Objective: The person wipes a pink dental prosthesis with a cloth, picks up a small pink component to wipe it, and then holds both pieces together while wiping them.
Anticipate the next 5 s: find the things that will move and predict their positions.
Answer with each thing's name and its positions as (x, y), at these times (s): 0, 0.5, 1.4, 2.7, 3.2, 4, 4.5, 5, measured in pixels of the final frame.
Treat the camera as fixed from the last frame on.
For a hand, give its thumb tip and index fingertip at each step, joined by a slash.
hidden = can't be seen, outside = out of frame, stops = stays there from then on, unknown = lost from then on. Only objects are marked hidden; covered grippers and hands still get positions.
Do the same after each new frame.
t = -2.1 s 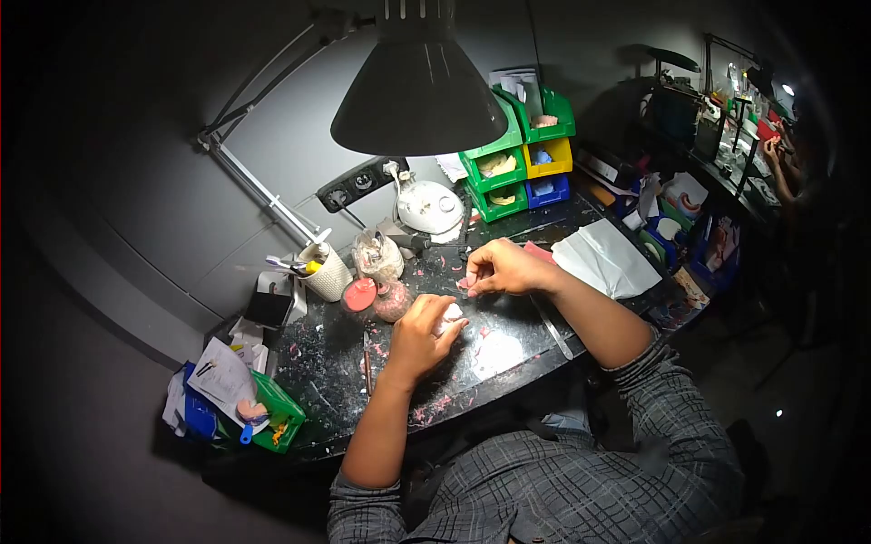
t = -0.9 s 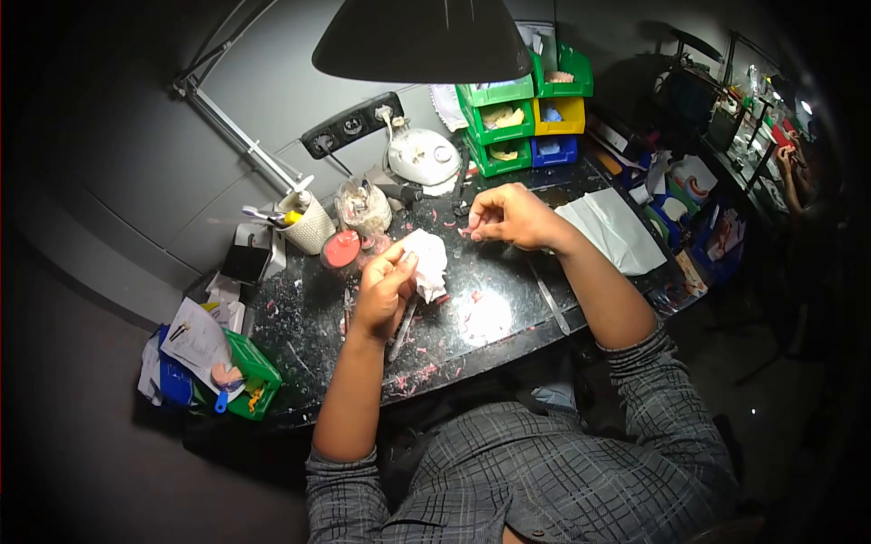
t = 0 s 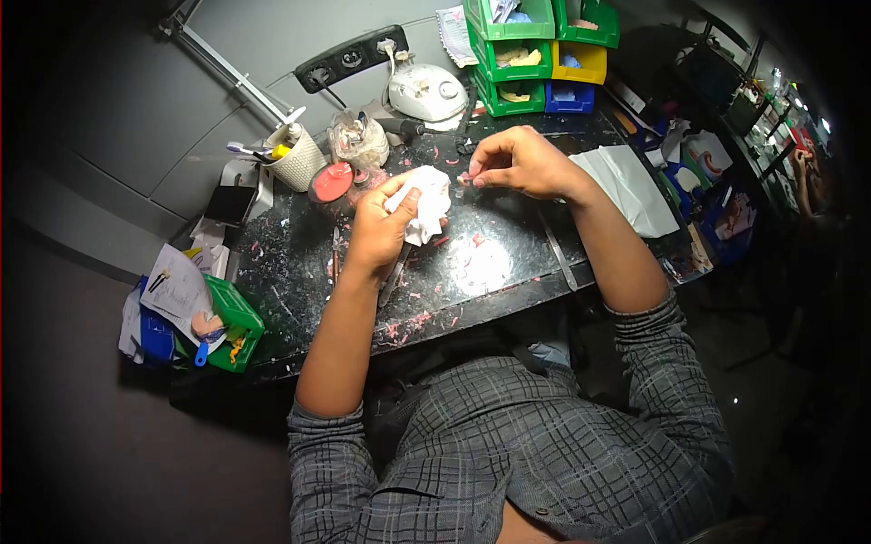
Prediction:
crumpled stained white tissue: (426, 203) (432, 209) (430, 208) (443, 215) (444, 214) (456, 216) (507, 224) (507, 224)
pink partial denture: (465, 178) (438, 191) (447, 194) (447, 193) (448, 193) (452, 170) (453, 180) (451, 190)
left hand: (420, 186)/(427, 167) (420, 187)/(431, 171) (417, 192)/(432, 181) (432, 199)/(445, 184) (433, 200)/(446, 184) (447, 209)/(450, 183) (454, 204)/(454, 181) (435, 192)/(443, 178)
right hand: (479, 180)/(477, 170) (457, 197)/(440, 191) (453, 189)/(450, 181) (449, 193)/(451, 182) (452, 198)/(452, 184) (458, 156)/(454, 155) (459, 163)/(454, 160) (457, 175)/(451, 171)

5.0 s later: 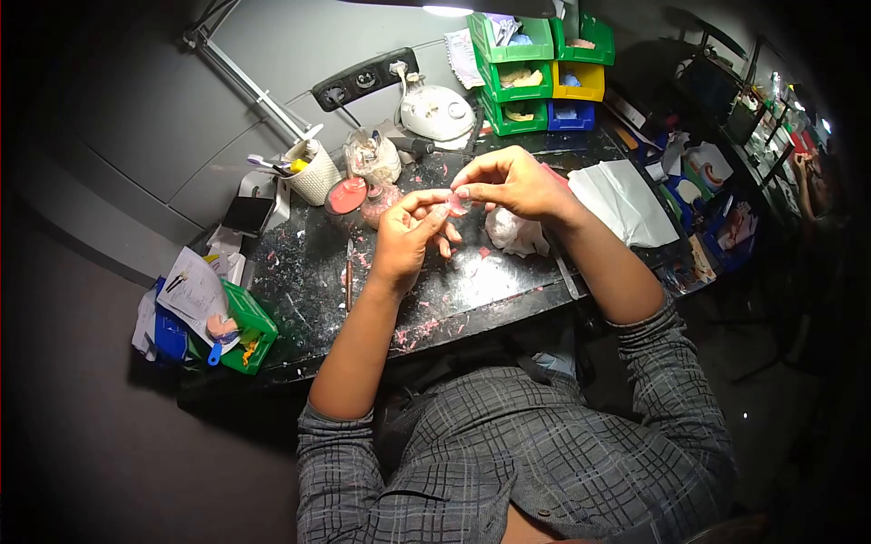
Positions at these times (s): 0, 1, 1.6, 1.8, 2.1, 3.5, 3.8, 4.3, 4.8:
pink partial denture: (457, 204) (455, 206) (452, 207) (451, 203) hidden hidden hidden (402, 180) (402, 178)
clean white tissue sheet: (622, 203) (622, 203) (628, 192) (664, 165) (461, 198) (441, 206) (454, 210) (486, 136) (490, 130)
left hand: (443, 205)/(450, 193) (444, 206)/(449, 197) (439, 205)/(445, 195) (442, 204)/(448, 194) (435, 199)/(440, 189) (441, 206)/(438, 188) (430, 198)/(434, 183) (393, 183)/(398, 169) (398, 185)/(394, 171)
right hand: (463, 189)/(458, 187) (660, 169)/(666, 173) (654, 190)/(660, 192) (708, 162)/(701, 158) (465, 202)/(453, 199) (443, 193)/(446, 195) (458, 198)/(453, 192) (494, 128)/(496, 128) (505, 113)/(494, 118)

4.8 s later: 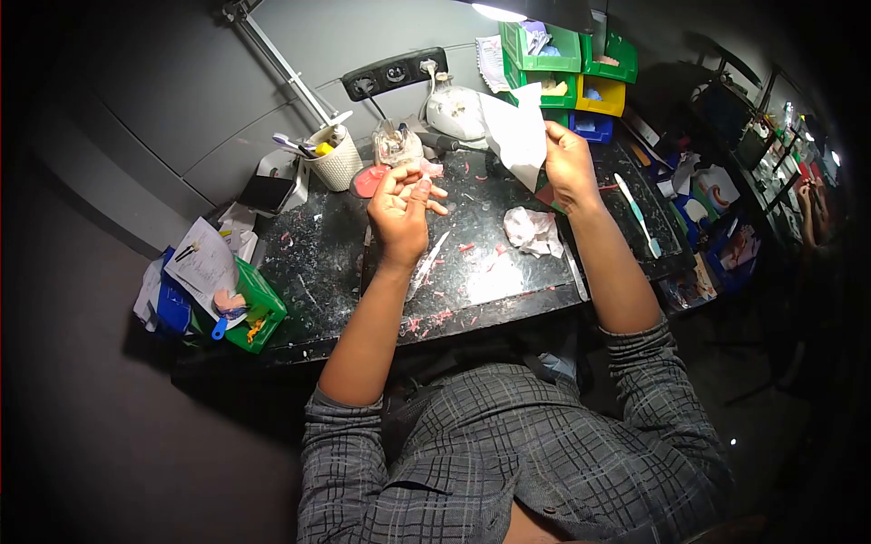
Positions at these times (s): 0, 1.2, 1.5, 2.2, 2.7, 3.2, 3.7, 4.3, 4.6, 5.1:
pink partial denture: (431, 169) (433, 171) (431, 173) (422, 181) (418, 182) hidden hidden hidden hidden hidden
clean white tissue sheet: (516, 133) (495, 141) (496, 141) (515, 146) (516, 147) (446, 192) (473, 215) (479, 226) (469, 226) (470, 226)
left hand: (427, 174)/(424, 161) (430, 176)/(428, 166) (425, 174)/(426, 164) (416, 197)/(405, 177) (410, 198)/(400, 176) (449, 193)/(448, 183) (455, 198)/(450, 177) (460, 206)/(450, 205) (474, 213)/(458, 210) (467, 209)/(459, 209)
right hand: (533, 118)/(522, 122) (514, 132)/(509, 134) (516, 131)/(510, 134) (529, 132)/(519, 132) (530, 135)/(521, 135) (469, 200)/(462, 176) (474, 194)/(467, 191) (476, 203)/(475, 196) stops

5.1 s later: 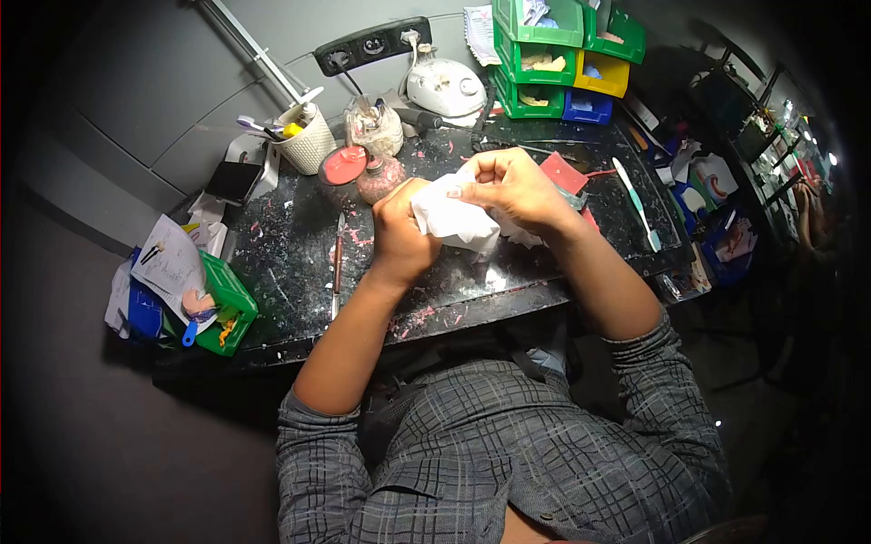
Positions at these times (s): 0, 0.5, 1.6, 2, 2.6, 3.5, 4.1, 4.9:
crumpled stained white tissue: (520, 231) (520, 231) (520, 231) (520, 231) (520, 231) (520, 231) (515, 216) (503, 202)
pink partial denture: hidden hidden hidden hidden (494, 124) (616, 218) stops
clean white tissue sheet: (455, 215) (469, 210) (454, 219) (457, 217) (385, 162) (434, 180) (433, 181) (424, 179)
left hand: (451, 197)/(442, 196) (440, 184)/(438, 187) (433, 181)/(432, 181) (434, 176)/(432, 180) (341, 171)/(341, 170) (393, 171)/(393, 171) (400, 166)/(398, 168) (391, 165)/(393, 167)
right hand: (456, 191)/(458, 189) (470, 171)/(458, 173) (461, 180)/(456, 171) (467, 177)/(461, 169) (511, 125)/(507, 124) (625, 218)/(626, 214) (526, 221)/(521, 205) (510, 155)/(520, 151)

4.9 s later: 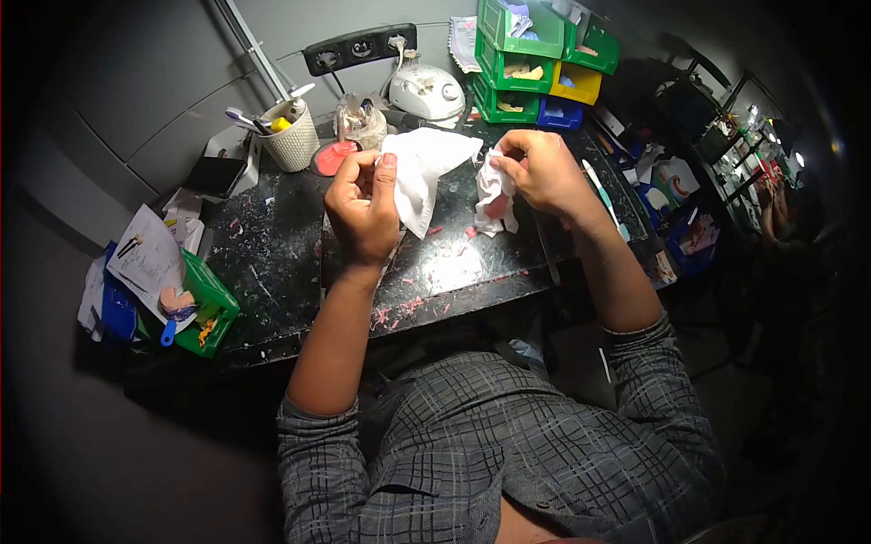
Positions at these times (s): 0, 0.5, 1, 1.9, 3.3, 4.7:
crumpled stained white tissue: (495, 192) (490, 141) (508, 126) (564, 141) stops
clean white tissue sheet: (422, 170) (410, 165) (401, 159) (411, 161) (433, 197) (432, 187)
small pink denture piece: hidden hidden (495, 182) (495, 181) (415, 180) (431, 174)
left hand: (391, 155)/(392, 159) (377, 149)/(376, 158) (362, 148)/(365, 149) (375, 151)/(377, 154) (409, 167)/(406, 158) (407, 161)/(409, 161)
right hand: (497, 152)/(506, 150) (506, 101)/(514, 104) (534, 83)/(541, 90) (495, 184)/(509, 174) (426, 180)/(420, 165) (441, 172)/(440, 149)

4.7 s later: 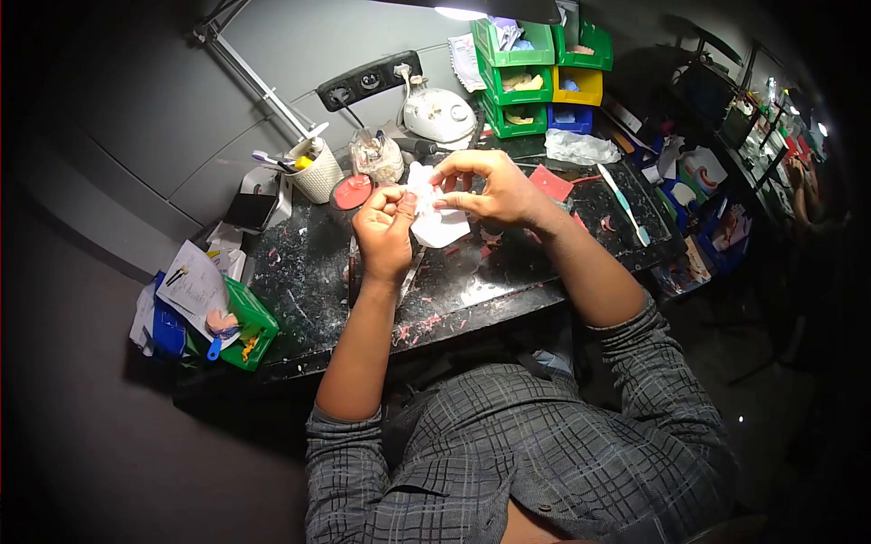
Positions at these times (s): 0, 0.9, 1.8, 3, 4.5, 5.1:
clean white tissue sheet: (435, 212) (424, 201) (422, 201) (419, 202) (431, 190) (438, 207)
small pink denture piece: (438, 199) (569, 179) (583, 185) hidden (439, 192) (448, 189)
green lighter: (552, 205) (552, 205) (552, 205) (584, 150) (571, 159) (571, 159)
left hand: (412, 190)/(413, 190) (394, 189)/(397, 188) (395, 189)/(398, 187) (393, 190)/(397, 188) (409, 195)/(409, 183) (417, 201)/(419, 189)
right hand: (440, 197)/(438, 176) (580, 180)/(582, 175) (581, 196)/(579, 179) (570, 174)/(581, 140) (445, 192)/(441, 179) (447, 190)/(446, 189)

